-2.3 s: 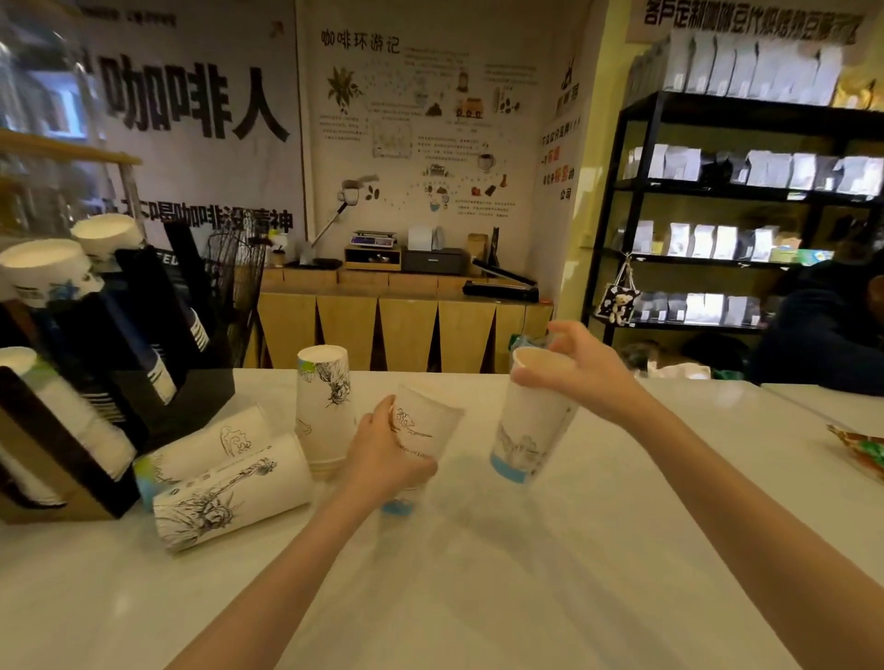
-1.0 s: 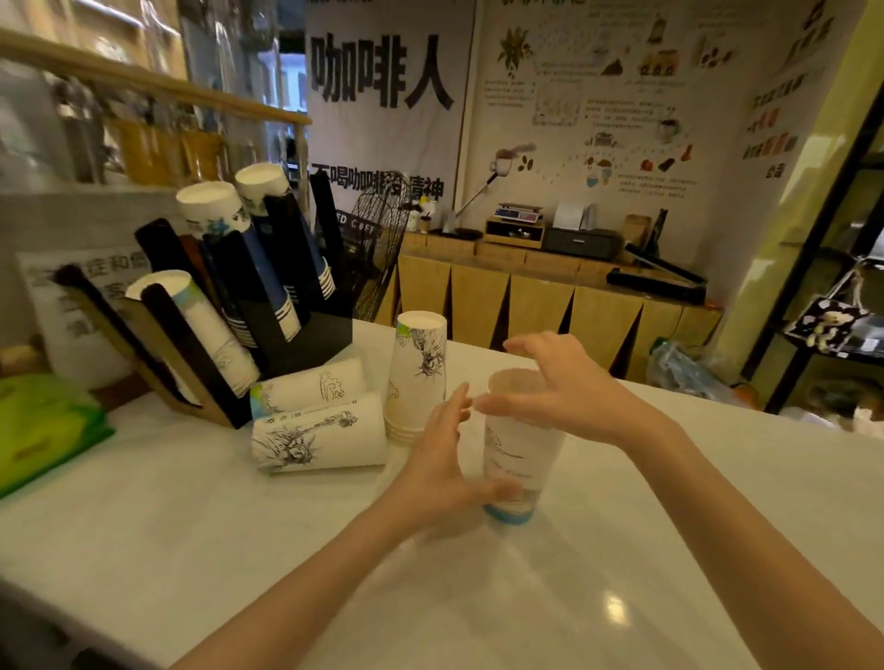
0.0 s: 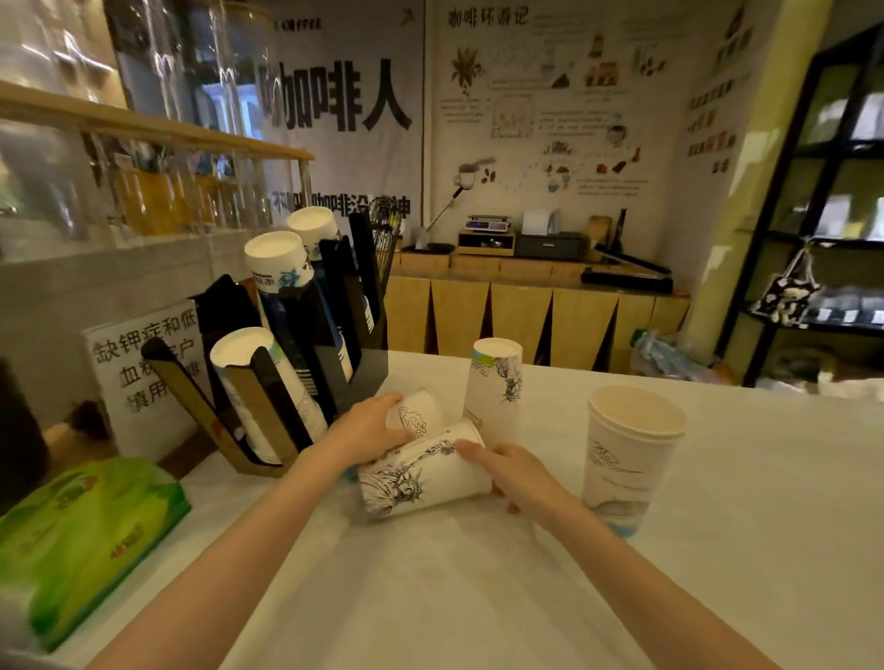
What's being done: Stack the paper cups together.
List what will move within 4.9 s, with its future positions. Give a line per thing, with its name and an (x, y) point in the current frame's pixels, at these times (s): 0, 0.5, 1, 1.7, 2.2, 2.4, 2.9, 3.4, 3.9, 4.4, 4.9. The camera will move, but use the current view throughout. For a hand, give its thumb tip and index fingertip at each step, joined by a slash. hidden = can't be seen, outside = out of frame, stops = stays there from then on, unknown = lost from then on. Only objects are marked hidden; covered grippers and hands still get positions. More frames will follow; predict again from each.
white paper cup with blue base: (628, 461) (628, 461) (628, 461) (628, 461) (638, 483) (635, 488) (633, 482) (617, 378) (577, 290) (503, 333) (496, 379)
white paper cup with black plant drawing: (424, 472) (420, 475) (439, 438) (675, 376) (662, 422) hidden hidden hidden hidden hidden hidden
white paper cup with blue-green base: (396, 426) (393, 430) (379, 443) (571, 281) (675, 354) (671, 384) (651, 409) hidden hidden hidden hidden
upside-down stack of paper cups: (493, 391) (493, 391) (493, 391) (493, 391) (493, 391) (493, 391) (493, 391) (493, 391) (493, 391) (493, 391) (496, 453)
left hand: (417, 433)/(401, 390) (412, 436)/(390, 398) (395, 429)/(387, 393) (603, 277)/(531, 224) (693, 370)/(632, 260) (686, 418)/(645, 323) (702, 462)/(638, 377) (638, 338)/(588, 301) (521, 324)/(471, 271) (501, 389)/(473, 357) (506, 427)/(472, 397)
right hand: (458, 439)/(470, 466) (447, 438)/(463, 449) (470, 393)/(504, 370) (658, 360)/(692, 293) (646, 435)/(665, 366) (640, 455)/(667, 369) (626, 484)/(651, 391) (606, 419)/(632, 350) (595, 276)/(637, 238) (495, 305)/(531, 259) (481, 351)/(513, 309)

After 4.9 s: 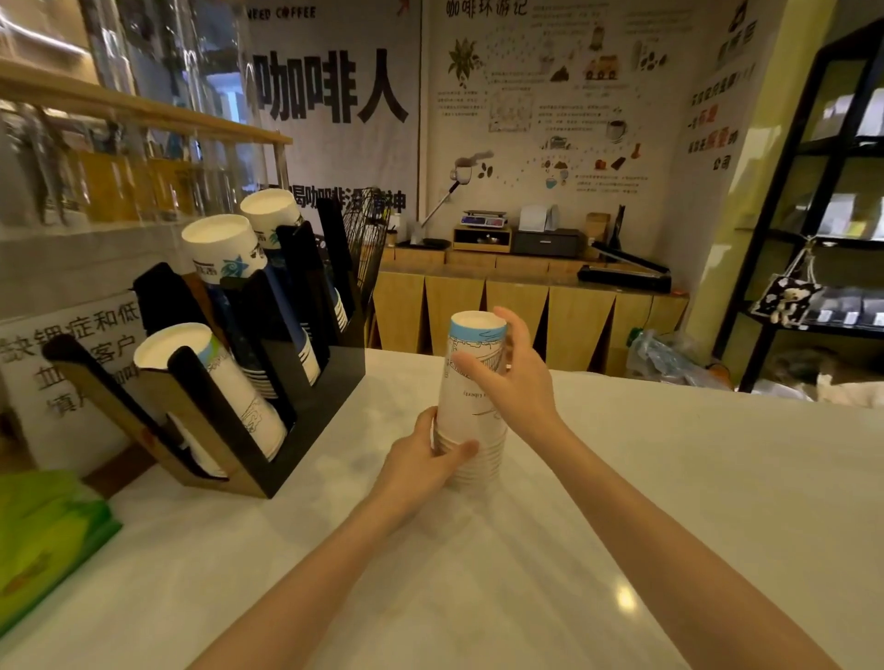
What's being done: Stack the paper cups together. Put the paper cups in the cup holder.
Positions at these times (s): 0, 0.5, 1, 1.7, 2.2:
white paper cup with blue base: (474, 383) (472, 383) (405, 246) (89, 191) (92, 207)
upside-down stack of paper cups: (470, 467) (467, 470) (353, 358) outside (5, 354)
left hand: (482, 438)/(448, 402) (480, 439)/(450, 400) (398, 335)/(348, 263) (119, 312)/(87, 243) (131, 322)/(97, 262)
right hand: (454, 352)/(492, 305) (458, 396)/(475, 390) (384, 290)/(402, 264) (85, 247)/(119, 215) (118, 243)/(143, 224)

